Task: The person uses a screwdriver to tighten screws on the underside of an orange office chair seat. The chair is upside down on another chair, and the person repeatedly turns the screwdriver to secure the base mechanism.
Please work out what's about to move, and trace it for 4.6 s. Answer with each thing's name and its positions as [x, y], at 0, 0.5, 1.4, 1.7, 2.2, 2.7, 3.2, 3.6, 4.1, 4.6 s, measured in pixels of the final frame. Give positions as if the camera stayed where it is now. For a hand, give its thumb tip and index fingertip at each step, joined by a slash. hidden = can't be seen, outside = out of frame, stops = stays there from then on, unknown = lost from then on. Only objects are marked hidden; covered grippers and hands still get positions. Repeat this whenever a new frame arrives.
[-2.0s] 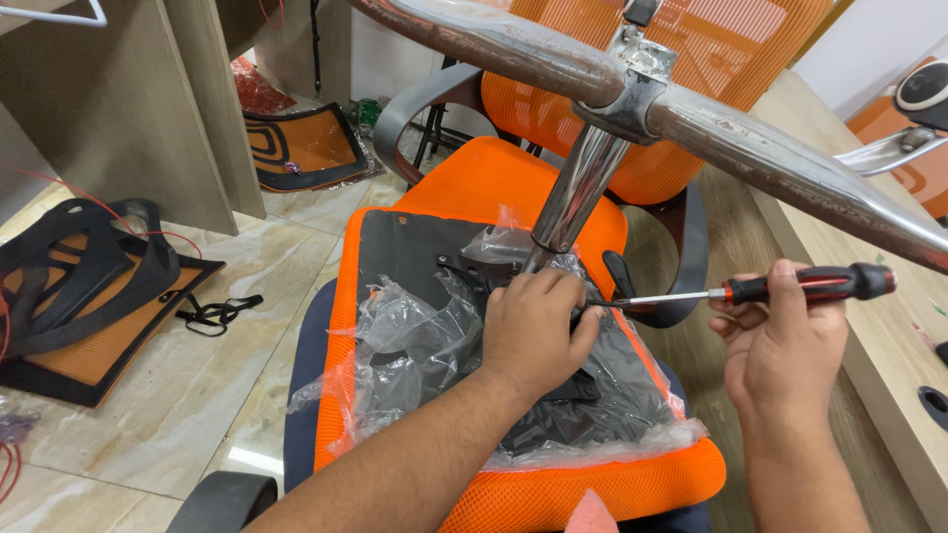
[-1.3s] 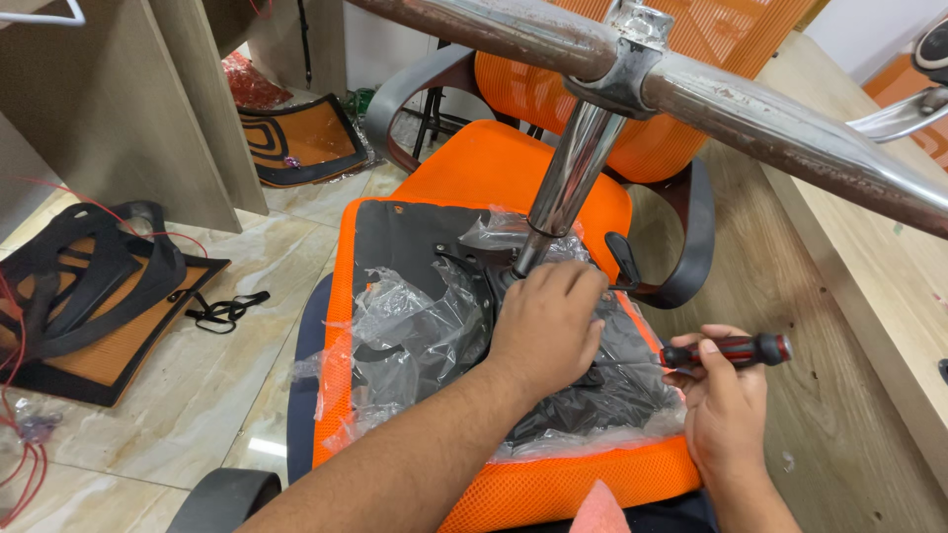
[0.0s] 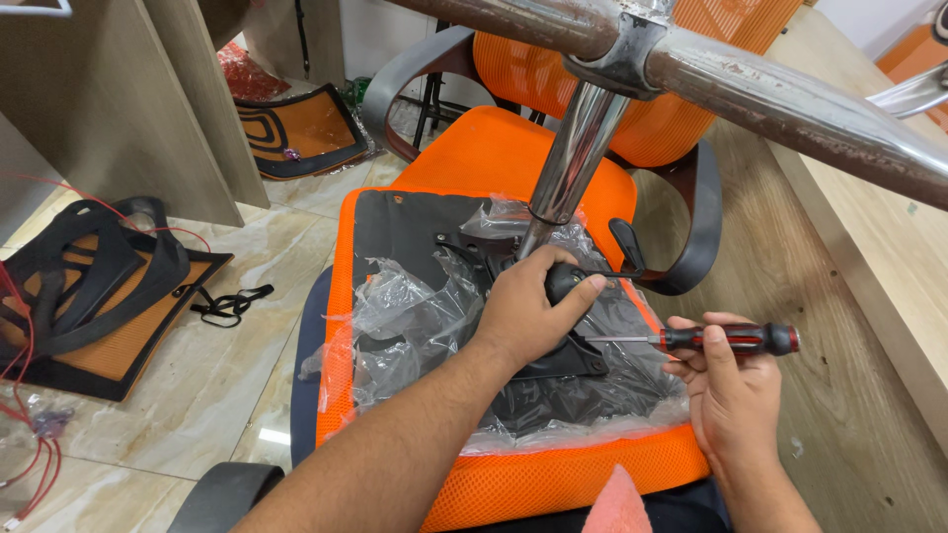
red and black screwdriver: [689, 339] [670, 342] [663, 343] [664, 345] [673, 343] [667, 343] stops
left hand: [601, 285]/[573, 270] [598, 283]/[568, 273] [600, 296]/[582, 260] [597, 361]/[590, 355] [594, 348]/[591, 329] [581, 355]/[580, 331] [581, 356]/[581, 334] [580, 356]/[578, 334] stops
right hand: [714, 330]/[710, 314] [694, 330]/[691, 312] [676, 346]/[680, 320] [682, 339]/[685, 326] [698, 336]/[699, 326] [684, 348]/[690, 316] [677, 336]/[683, 320] [679, 337]/[685, 320] [682, 335]/[685, 318] [685, 344]/[685, 322]

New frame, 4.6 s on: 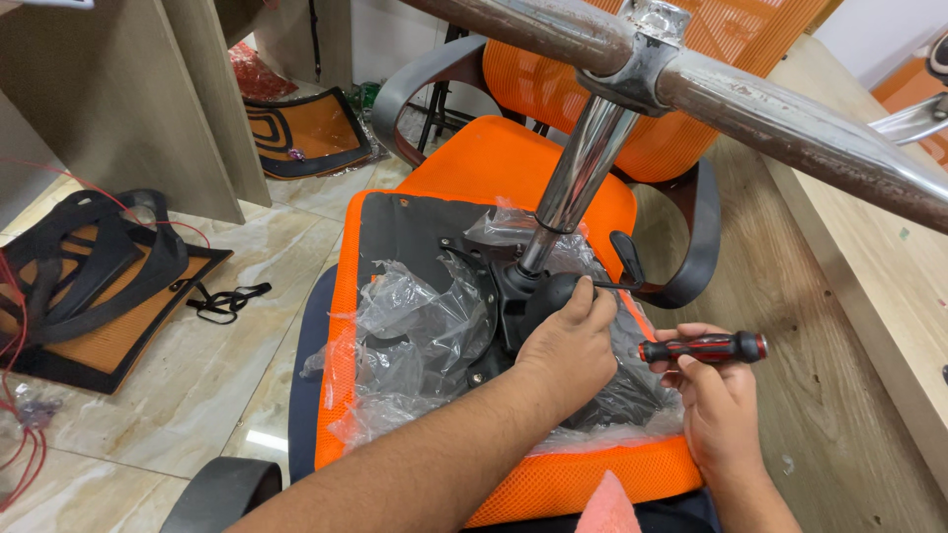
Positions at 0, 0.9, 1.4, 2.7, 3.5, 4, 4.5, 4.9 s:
red and black screwdriver: [667, 351] [666, 354] [668, 352] [667, 348] [671, 355] [671, 351] [666, 350] [685, 364]
right hand: [686, 356]/[687, 334] [680, 349]/[684, 332] [685, 340]/[683, 328] [689, 357]/[688, 327] [690, 344]/[690, 330] [694, 349]/[691, 327] [687, 351]/[689, 333] [717, 349]/[712, 338]

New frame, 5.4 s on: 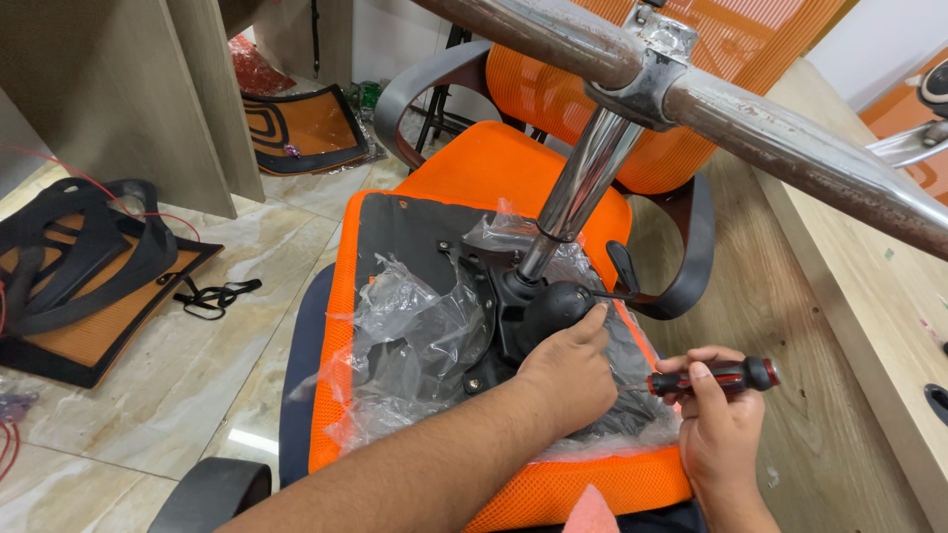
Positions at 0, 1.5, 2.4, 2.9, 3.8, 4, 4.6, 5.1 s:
right hand: [698, 366]/[696, 351] [692, 398]/[705, 366] [698, 383]/[703, 367] [697, 382]/[703, 369] [704, 387]/[710, 362] [700, 380]/[706, 367] [699, 400]/[713, 366] [701, 385]/[703, 367]

